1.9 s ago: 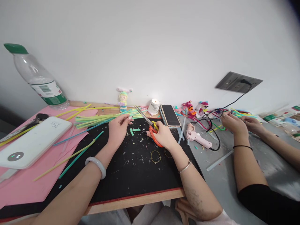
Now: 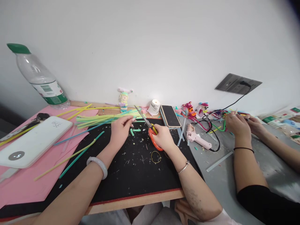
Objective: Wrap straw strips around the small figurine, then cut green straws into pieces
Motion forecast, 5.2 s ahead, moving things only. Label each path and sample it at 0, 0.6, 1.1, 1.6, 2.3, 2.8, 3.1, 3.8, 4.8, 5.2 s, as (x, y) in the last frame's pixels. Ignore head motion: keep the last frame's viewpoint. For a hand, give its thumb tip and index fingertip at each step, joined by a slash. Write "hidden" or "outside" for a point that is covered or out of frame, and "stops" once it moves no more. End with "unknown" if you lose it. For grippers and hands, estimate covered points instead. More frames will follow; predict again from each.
long mint green pipe cleaner: hidden hidden hidden hidden (146, 122) (155, 121) (156, 110) (148, 112) (180, 122) (181, 125)
bunch of pale green and yellow pipe cleaners: (107, 119) (107, 119) (107, 119) (108, 119) (108, 123) (105, 126) (107, 124) stops
blue pipe cleaner: (80, 134) (80, 134) (80, 134) (80, 134) (82, 139) (83, 146) stops
left hand: (134, 119)/(135, 119) (138, 125)/(140, 123) (127, 120)/(130, 119) (128, 117)/(131, 117) (134, 123)/(134, 128) (123, 116)/(126, 118) (125, 113)/(127, 115) (115, 108)/(124, 111) (144, 123)/(143, 129) (142, 122)/(139, 128)
right hand: (150, 131)/(155, 135) (154, 129)/(158, 131) (153, 129)/(157, 129) (154, 127)/(155, 125) (170, 118)/(165, 120) (192, 116)/(188, 120) (195, 115)/(191, 118) (187, 114)/(184, 117) (149, 127)/(150, 132) (149, 130)/(150, 132)

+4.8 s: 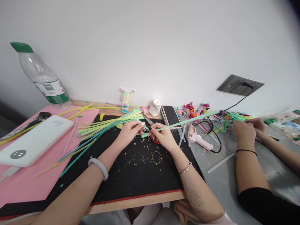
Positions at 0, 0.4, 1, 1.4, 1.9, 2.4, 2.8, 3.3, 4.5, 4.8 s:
long mint green pipe cleaner: (182, 123) (182, 125) (158, 153) (159, 157) (161, 159) (161, 159) (162, 160) (162, 158) (184, 124) (182, 115)
small mint green pipe cleaner piece: hidden hidden hidden (149, 124) (147, 125) (146, 125) (145, 125) (141, 122) (143, 125) (144, 127)
left hand: (145, 124)/(145, 129) (143, 122)/(140, 129) (140, 118)/(139, 123) (145, 124)/(143, 127) (148, 130)/(149, 129) (149, 130)/(149, 130) (149, 126)/(146, 131) (146, 123)/(145, 128) (146, 124)/(144, 129) (149, 130)/(145, 136)
right hand: (151, 128)/(151, 133) (150, 130)/(151, 133) (149, 136)/(146, 137) (152, 128)/(151, 127) (150, 129)/(149, 127) (150, 128)/(149, 127) (150, 129)/(148, 127) (150, 127)/(152, 124) (154, 124)/(153, 132) (154, 124)/(156, 134)

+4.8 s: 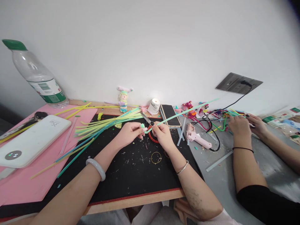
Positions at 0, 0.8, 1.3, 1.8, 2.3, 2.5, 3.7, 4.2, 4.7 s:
long mint green pipe cleaner: (181, 114) (150, 111) (154, 106) (172, 105) (172, 105) (180, 112) (178, 114) (180, 116) (180, 116)
small mint green pipe cleaner piece: (142, 126) (148, 137) (150, 137) (150, 132) (148, 129) stops
left hand: (148, 129)/(144, 136) (150, 142)/(144, 148) (152, 141)/(148, 143) (151, 134)/(151, 134) (151, 131)/(149, 137) (149, 130)/(149, 131) (150, 131)/(151, 127) (148, 133)/(147, 127) (147, 132)/(142, 134)
right hand: (152, 123)/(155, 133) (147, 130)/(151, 139) (148, 130)/(153, 138) (151, 125)/(153, 133) (153, 123)/(154, 133) (152, 123)/(154, 134) (153, 122)/(153, 134) (154, 121)/(155, 133) (152, 123)/(156, 134)

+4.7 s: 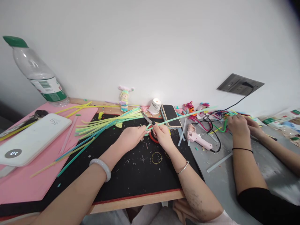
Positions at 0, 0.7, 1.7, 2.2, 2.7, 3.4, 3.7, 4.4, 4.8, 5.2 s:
long mint green pipe cleaner: (181, 117) (182, 117) (176, 109) (178, 117) (179, 117) (149, 103) (146, 96) (141, 103) (150, 107) (149, 109)
left hand: (147, 132)/(143, 134) (147, 132)/(142, 136) (149, 136)/(143, 139) (149, 129)/(146, 138) (147, 130)/(145, 135) (138, 120)/(139, 122) (136, 118)/(136, 122) (128, 113)/(127, 122) (131, 115)/(129, 125) (133, 116)/(132, 127)
right hand: (153, 123)/(156, 135) (153, 123)/(157, 135) (151, 125)/(156, 135) (154, 123)/(156, 131) (153, 123)/(155, 132) (155, 131)/(156, 122) (158, 134)/(158, 126) (150, 135)/(158, 135) (148, 137)/(156, 139) (146, 136)/(155, 139)

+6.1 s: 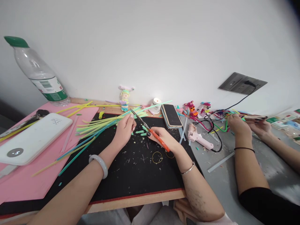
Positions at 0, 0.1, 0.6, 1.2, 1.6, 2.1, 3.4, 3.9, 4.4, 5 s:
scissors with red and yellow handles: (150, 130) (150, 130) (149, 132) (154, 125) stops
long mint green pipe cleaner: (151, 107) (151, 106) (149, 112) (149, 112) (149, 112) (145, 110) (163, 126) (172, 125) stops
short folded mint green pipe cleaner piece: hidden hidden hidden hidden (138, 125) (138, 125) (138, 125) (138, 123) (140, 119) (143, 122)
left hand: (134, 115)/(133, 126) (134, 115)/(133, 126) (132, 117)/(130, 128) (134, 118)/(133, 125) (138, 121)/(138, 120) (131, 114)/(132, 115) (138, 117)/(136, 117) (139, 125)/(142, 120) (140, 118)/(137, 117) (143, 121)/(141, 118)
right hand: (147, 136)/(154, 139) (146, 136)/(154, 138) (145, 137)/(154, 140) (150, 128)/(158, 134) (152, 126)/(160, 133) (152, 127)/(161, 132) (156, 122)/(152, 123) (163, 118)/(162, 123) (167, 117)/(162, 120) (164, 118)/(159, 122)

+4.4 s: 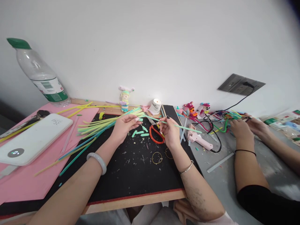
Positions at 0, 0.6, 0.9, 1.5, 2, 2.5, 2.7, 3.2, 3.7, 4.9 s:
long mint green pipe cleaner: (172, 124) (170, 126) (171, 126) (176, 127) (176, 127) (176, 127) (175, 124) (176, 127) (169, 128) (160, 116)
short folded mint green pipe cleaner piece: (140, 119) (143, 123) (143, 123) (146, 126) (146, 125) (148, 126) (149, 126) (147, 126) (141, 124) (149, 134)
left hand: (140, 119)/(137, 118) (143, 121)/(141, 119) (143, 121)/(141, 121) (148, 125)/(146, 125) (148, 128)/(146, 123) (148, 126)/(147, 126) (148, 125)/(146, 125) (147, 125)/(146, 125) (149, 125)/(149, 126) (155, 142)/(151, 143)
right hand: (167, 118)/(162, 121) (164, 118)/(159, 123) (161, 120)/(157, 123) (151, 126)/(151, 125) (152, 125)/(153, 125) (153, 125)/(153, 125) (154, 123)/(153, 125) (151, 125)/(151, 128) (149, 126)/(148, 128) (152, 126)/(157, 136)

